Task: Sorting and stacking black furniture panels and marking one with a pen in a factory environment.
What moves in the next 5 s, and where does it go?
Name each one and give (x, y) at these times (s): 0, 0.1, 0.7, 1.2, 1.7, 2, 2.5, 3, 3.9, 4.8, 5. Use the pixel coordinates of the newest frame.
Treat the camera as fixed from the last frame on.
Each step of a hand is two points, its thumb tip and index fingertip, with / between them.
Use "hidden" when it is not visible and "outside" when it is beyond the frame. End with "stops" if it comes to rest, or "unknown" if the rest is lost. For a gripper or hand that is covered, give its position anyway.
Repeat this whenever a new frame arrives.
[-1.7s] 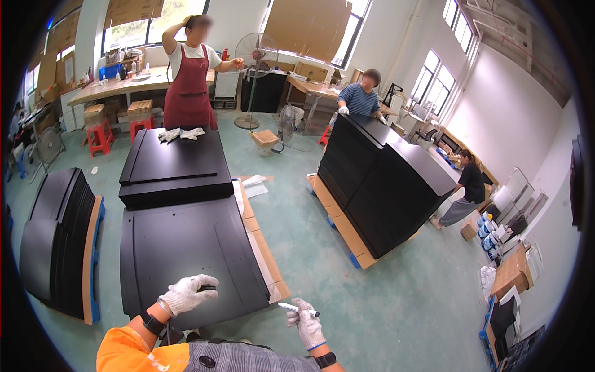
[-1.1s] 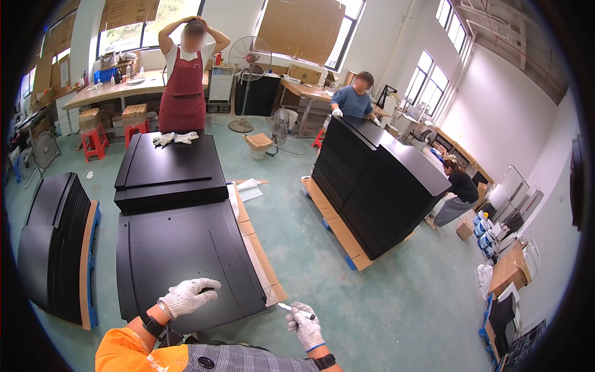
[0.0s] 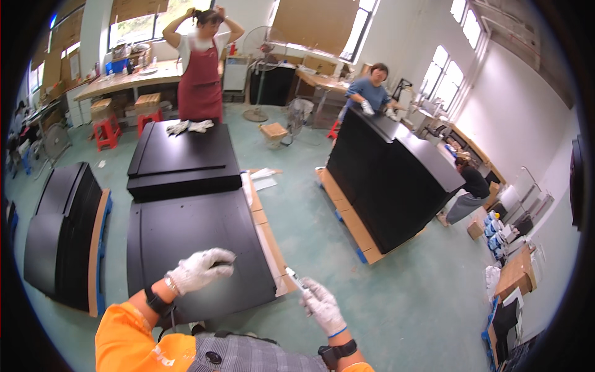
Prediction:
white marker pen: (297, 281) (299, 279) (289, 305) (286, 307) (275, 300) (262, 290) (254, 290) (260, 297) (270, 301) (242, 294) (241, 293)
black marker cap: (223, 263) (228, 257) (224, 275) (228, 275) (211, 268) (224, 272) (234, 279) (244, 289) (252, 288) (234, 286) (232, 286)
left hand: (230, 271)/(230, 260) (233, 269)/(236, 256) (227, 280)/(230, 273) (229, 283)/(228, 278) (210, 275)/(215, 266) (220, 272)/(227, 267) (231, 278)/(237, 273) (240, 288)/(245, 282) (203, 271)/(204, 256) (137, 264)/(135, 258) (134, 277)/(134, 274)
right hand: (305, 293)/(303, 283) (305, 289)/(304, 275) (293, 313)/(290, 303) (292, 315)/(288, 304) (287, 312)/(283, 299) (279, 303)/(277, 288) (272, 303)/(270, 286) (269, 305)/(265, 293) (280, 303)/(272, 299) (261, 292)/(257, 291) (258, 292)/(254, 291)

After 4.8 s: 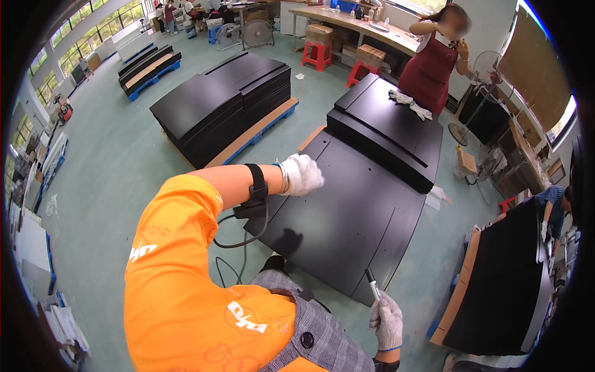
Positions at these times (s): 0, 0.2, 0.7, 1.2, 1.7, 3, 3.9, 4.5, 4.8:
white marker pen: (376, 291) (375, 290) (369, 274) (353, 200) (357, 156) (365, 149) stops
black marker cap: (369, 275) (368, 273) (362, 259) (348, 191) (352, 152) (352, 140) stops
left hand: (307, 188)/(308, 181) (291, 194)/(292, 191) (285, 188)/(285, 182) (279, 107)/(282, 114) (251, 108)/(255, 113) outside (458, 51)/(466, 66) (436, 29)/(447, 44) (419, 25)/(429, 37)
right hand: (384, 300)/(378, 294) (383, 298)/(377, 292) (373, 284)/(372, 277) (351, 212)/(356, 206) (361, 164)/(363, 160) (224, 237)/(216, 236) (271, 253)/(266, 232) (254, 254)/(262, 265) (273, 230)/(267, 242)

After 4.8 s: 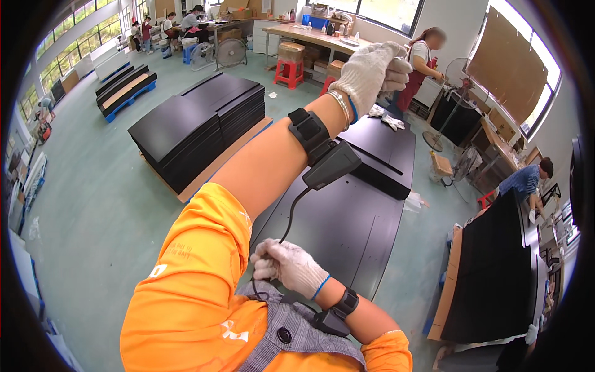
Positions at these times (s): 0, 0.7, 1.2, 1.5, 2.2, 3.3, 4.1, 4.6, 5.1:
black furniture panel: (330, 228) (330, 228) (330, 228) (330, 228) (325, 232) (322, 232) (344, 225) (339, 204) (309, 184)
left hand: (391, 47)/(401, 57) (402, 51)/(414, 64) (340, 155)/(350, 161) (259, 223)/(257, 225) (240, 246)/(234, 237) (245, 257)/(234, 246) (248, 254)/(247, 243) (249, 259)/(254, 245) (246, 240)/(253, 230)
right hand: (265, 247)/(260, 259) (255, 303)/(245, 300) (255, 284)/(241, 287) (323, 304)/(317, 306) (365, 311)/(369, 312) (368, 307)/(369, 314) (389, 291)/(386, 289) (341, 227)/(342, 240) (271, 181)/(295, 202)

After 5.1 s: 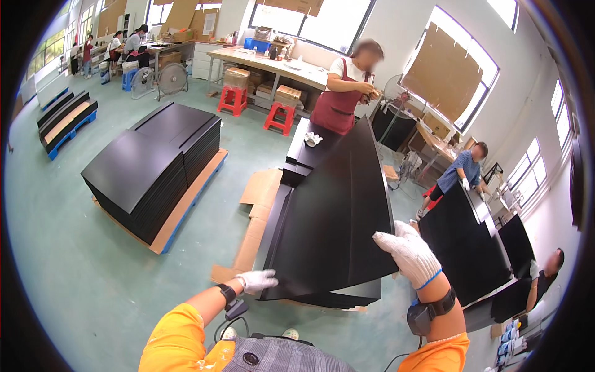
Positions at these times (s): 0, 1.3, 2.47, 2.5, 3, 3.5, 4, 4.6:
black furniture panel: (333, 221) (268, 199) (217, 202) (218, 205) (225, 225) (217, 218) (209, 209) (200, 198)
left hand: (277, 283)/(272, 272) (269, 167)/(268, 166) (134, 185)/(140, 184) (135, 187)/(140, 186) (148, 215)/(140, 207) (149, 219)/(146, 216) (152, 224)/(147, 222) (151, 222)/(150, 222)
right hand: (377, 234)/(386, 243) (297, 253)/(292, 261) (254, 298)/(250, 302) (254, 299)/(250, 301) (260, 297)/(262, 299) (259, 296)/(272, 297) (251, 266)/(260, 251) (209, 199)/(215, 187)

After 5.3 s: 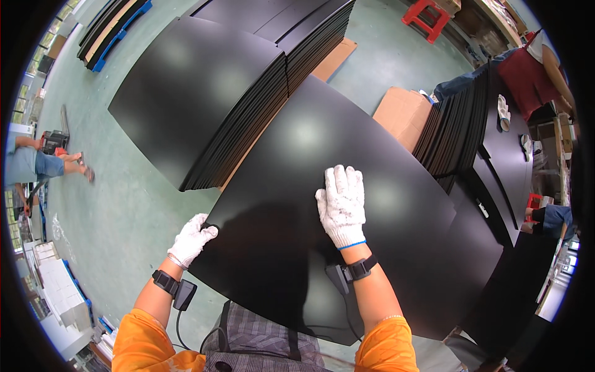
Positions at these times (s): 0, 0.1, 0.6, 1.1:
right hand: (322, 194)/(331, 171) (320, 198)/(329, 176) (322, 197)/(327, 179) (392, 249)/(403, 237)

